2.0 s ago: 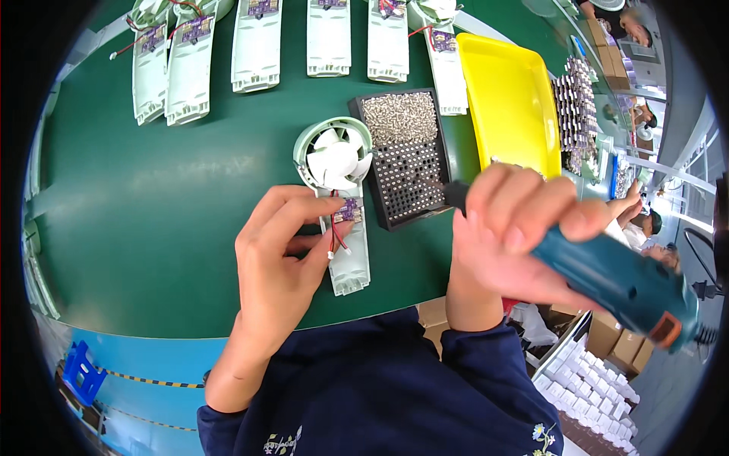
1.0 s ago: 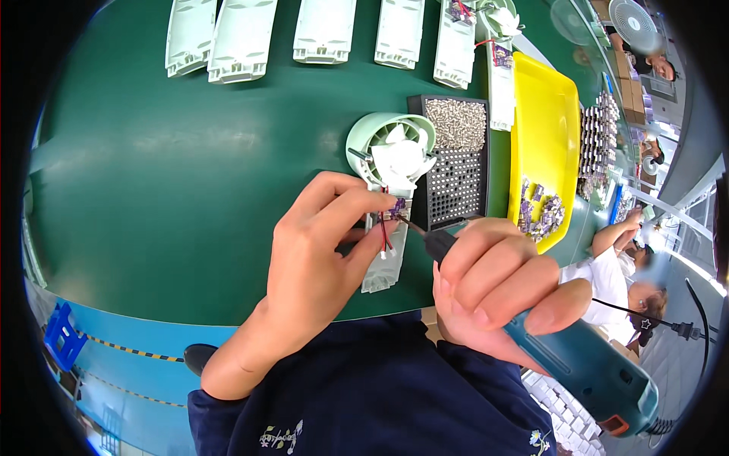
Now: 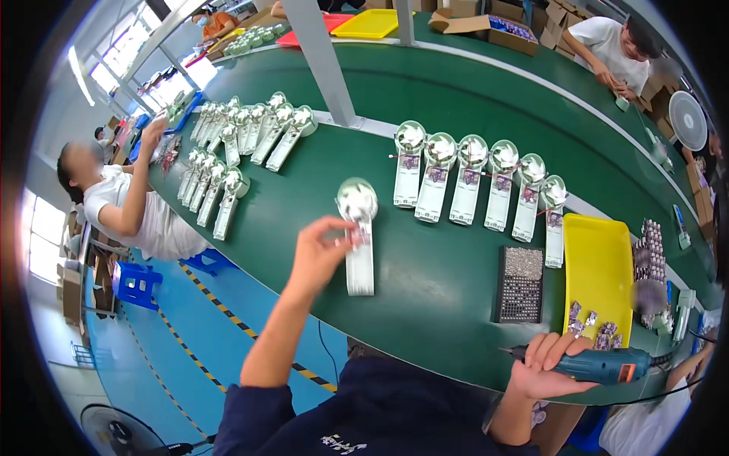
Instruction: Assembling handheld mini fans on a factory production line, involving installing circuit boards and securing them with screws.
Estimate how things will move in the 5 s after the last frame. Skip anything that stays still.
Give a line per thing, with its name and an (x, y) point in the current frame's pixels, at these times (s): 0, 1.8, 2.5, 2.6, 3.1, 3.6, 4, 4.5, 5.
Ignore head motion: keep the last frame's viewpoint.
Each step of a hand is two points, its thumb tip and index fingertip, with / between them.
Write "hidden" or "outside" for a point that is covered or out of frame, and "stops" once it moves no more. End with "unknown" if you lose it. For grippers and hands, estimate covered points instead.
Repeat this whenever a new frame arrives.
teal electric screwdriver: (587, 364) (574, 314) (577, 318) (574, 317) (569, 317) (572, 323) (575, 327) (560, 316) (557, 318)
pale green mini fan housing: (359, 234) (381, 161) stops
pale green mini fan housing: (229, 202) (234, 205) (240, 220) (247, 227) (334, 254) (325, 257) stops
pale green mini fan housing: (212, 192) (213, 190) (225, 206) (229, 211) (306, 229) stops
pale green mini fan housing: (202, 185) (202, 185) (215, 193) (220, 197) (287, 208) (296, 206) stops
pale green mini fan housing: (193, 179) (193, 179) (193, 179) (193, 179) (193, 179) (193, 179) (210, 179) (381, 233) (448, 302)
left hand: (358, 239)/(356, 226) (233, 169)/(199, 169) (247, 183)/(229, 169) (254, 191)/(234, 175) (343, 210)/(310, 183) (209, 190)/(194, 181) (209, 196)/(210, 196) (317, 276)/(323, 263) (444, 316)/(446, 315)
right hand: (602, 381)/(571, 353) (555, 331)/(570, 329) (555, 337)/(569, 331) (554, 337)/(566, 331) (552, 336)/(557, 328) (561, 339)/(567, 332) (563, 343)/(568, 337) (546, 336)/(546, 331) (543, 340)/(546, 330)

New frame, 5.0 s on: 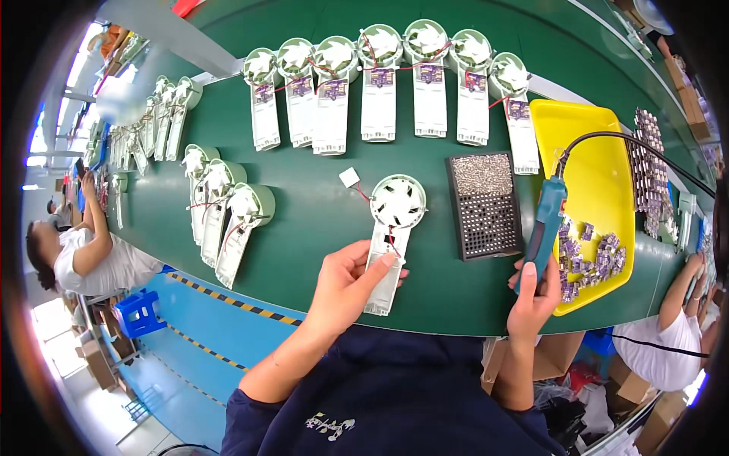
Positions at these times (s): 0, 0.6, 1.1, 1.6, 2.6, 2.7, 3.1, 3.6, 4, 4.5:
teal electric screwdriver: (544, 231) (568, 258) (560, 281) (532, 256) (520, 219) (520, 220) (524, 222) (553, 243) (623, 261) (598, 226)
pale green mini fan housing: (391, 242) (395, 236) (393, 231) (394, 229) (388, 228) (389, 227) (388, 226) (398, 224) (448, 232) (406, 246)
left hand: (391, 260)/(397, 254) (389, 243)/(387, 236) (392, 232)/(391, 221) (391, 232)/(387, 219) (384, 231)/(380, 217) (384, 230)/(379, 215) (383, 229)/(378, 216) (387, 227)/(383, 214) (367, 230)/(367, 224) (373, 241)/(373, 234)
right hand: (530, 263)/(533, 246) (540, 284)/(550, 258) (565, 297)/(520, 250) (527, 263)/(482, 225) (552, 211)/(503, 202) (551, 213)/(503, 202) (554, 220)/(503, 207) (582, 248)/(538, 226) (618, 252)/(592, 236) (574, 245)/(586, 242)

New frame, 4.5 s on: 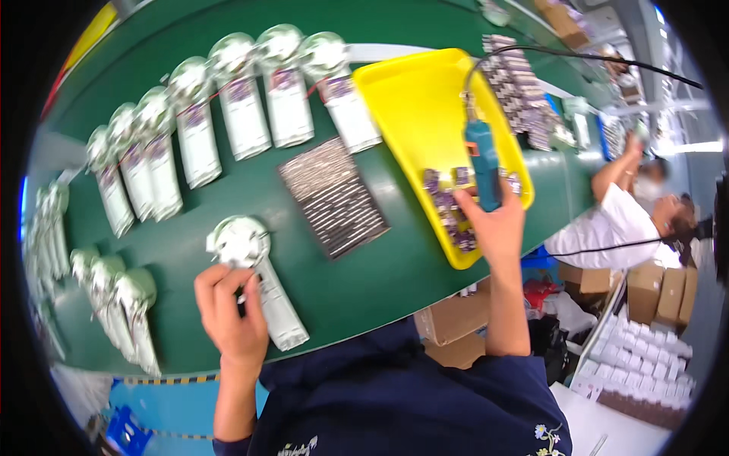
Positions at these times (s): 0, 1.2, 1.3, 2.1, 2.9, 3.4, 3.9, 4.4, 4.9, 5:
teal electric screwdriver: (483, 165) (482, 163) (478, 163) (547, 159) (286, 264) (287, 255) (292, 261) (302, 238) (295, 237) (291, 244)
pale green mini fan housing: (261, 278) (278, 278) (277, 279) (277, 280) (276, 301) (277, 296) (280, 295) (274, 285) (276, 282) (282, 282)
small purple circuit board: hidden hidden hidden (503, 178) hidden hidden hidden (283, 275) stops
left hand: (252, 275)/(246, 270) (270, 281)/(265, 271) (268, 280)/(263, 271) (266, 282)/(259, 275) (259, 280)/(248, 268) (259, 276)/(248, 270) (259, 277)/(250, 269) (260, 272)/(254, 269) (264, 274)/(260, 267) (274, 278)/(265, 268)
right hand: (463, 193)/(476, 184) (470, 188)/(479, 181) (467, 190)/(475, 182) (497, 173)/(513, 166) (297, 290)/(289, 260) (299, 283)/(290, 252) (302, 278)/(294, 256) (308, 269)/(302, 245) (301, 269)/(298, 244) (301, 272)/(298, 246)

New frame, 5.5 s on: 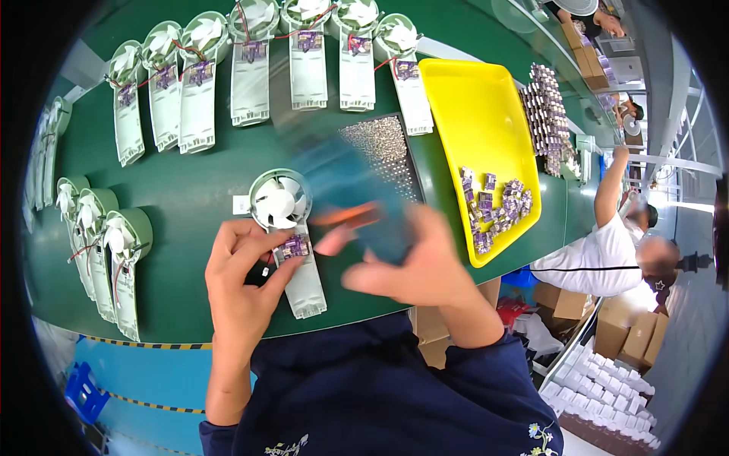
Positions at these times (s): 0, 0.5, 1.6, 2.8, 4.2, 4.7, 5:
teal electric screwdriver: (353, 194) (538, 229) (514, 237) (460, 297) (496, 239) (494, 233) (486, 229)
pale green mini fan housing: (292, 242) (326, 234) (332, 232) (343, 228) (119, 166) (90, 106) (99, 122)
small purple circuit board: (294, 247) (327, 240) (334, 240) (345, 237) (118, 165) (91, 103) (99, 119)
left hand: (294, 260)/(282, 235) (330, 252)/(321, 228) (331, 251)/(324, 226) (340, 250)/(333, 222) (113, 182)/(110, 149) (86, 105)/(92, 91) (93, 123)/(98, 105)
right hand: (377, 264)/(356, 219) (582, 250)/(520, 209) (552, 241)/(498, 220) (503, 284)/(443, 290) (519, 238)/(483, 234) (514, 234)/(479, 228) (506, 226)/(474, 222)

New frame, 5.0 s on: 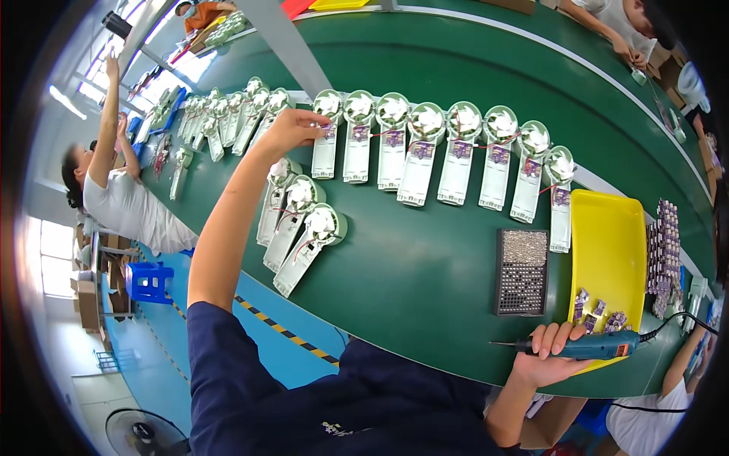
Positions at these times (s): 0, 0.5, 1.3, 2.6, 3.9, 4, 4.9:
teal electric screwdriver: (581, 345) (588, 349) (617, 289) (469, 294) (465, 286) (461, 287) (593, 336)
pale green mini fan housing: (308, 247) (321, 235) (419, 281) (442, 297) (438, 300) (439, 299) (469, 294)
small purple circuit board: hidden hidden hidden (445, 302) (443, 297) (441, 300) (466, 301)
left hand: (323, 132)/(328, 120) (310, 263)/(296, 230) (406, 287)/(413, 284) (436, 285)/(436, 275) (435, 292)/(438, 283) (437, 296)/(439, 285) (459, 311)/(462, 291)
right hand: (597, 349)/(574, 336) (600, 354)/(576, 340) (598, 313)/(614, 305) (460, 316)/(477, 278) (454, 306)/(474, 281) (453, 305)/(474, 281) (596, 338)/(574, 316)

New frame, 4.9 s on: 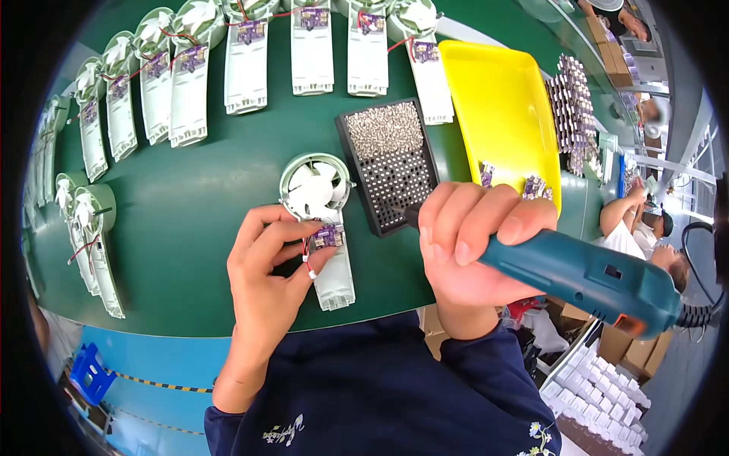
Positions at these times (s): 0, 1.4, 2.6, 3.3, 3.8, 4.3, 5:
teal electric screwdriver: (552, 264) (534, 310) (466, 351) (543, 281) (524, 237) (522, 202) (510, 140)
pale green mini fan housing: (325, 228) (342, 229) (342, 224) (304, 221) (310, 164) (286, 165) (286, 165)
pale green mini fan housing: (99, 245) (99, 245) (99, 245) (99, 245) (99, 245) (90, 254) (203, 235)
small purple circuit board: (327, 236) (346, 237) (345, 233) (307, 223) (311, 163) (286, 165) (286, 165)
left hand: (324, 252)/(314, 228) (342, 251)/(332, 228) (343, 246)/(333, 222) (301, 233)/(296, 211) (298, 175)/(301, 149) (103, 268)/(73, 255) (172, 243)/(173, 238)
right hand: (556, 264)/(511, 239) (573, 309)/(527, 297) (480, 338)/(429, 321) (563, 289)/(522, 271) (547, 239)/(503, 227) (543, 219)/(499, 203) (495, 179)/(506, 164)

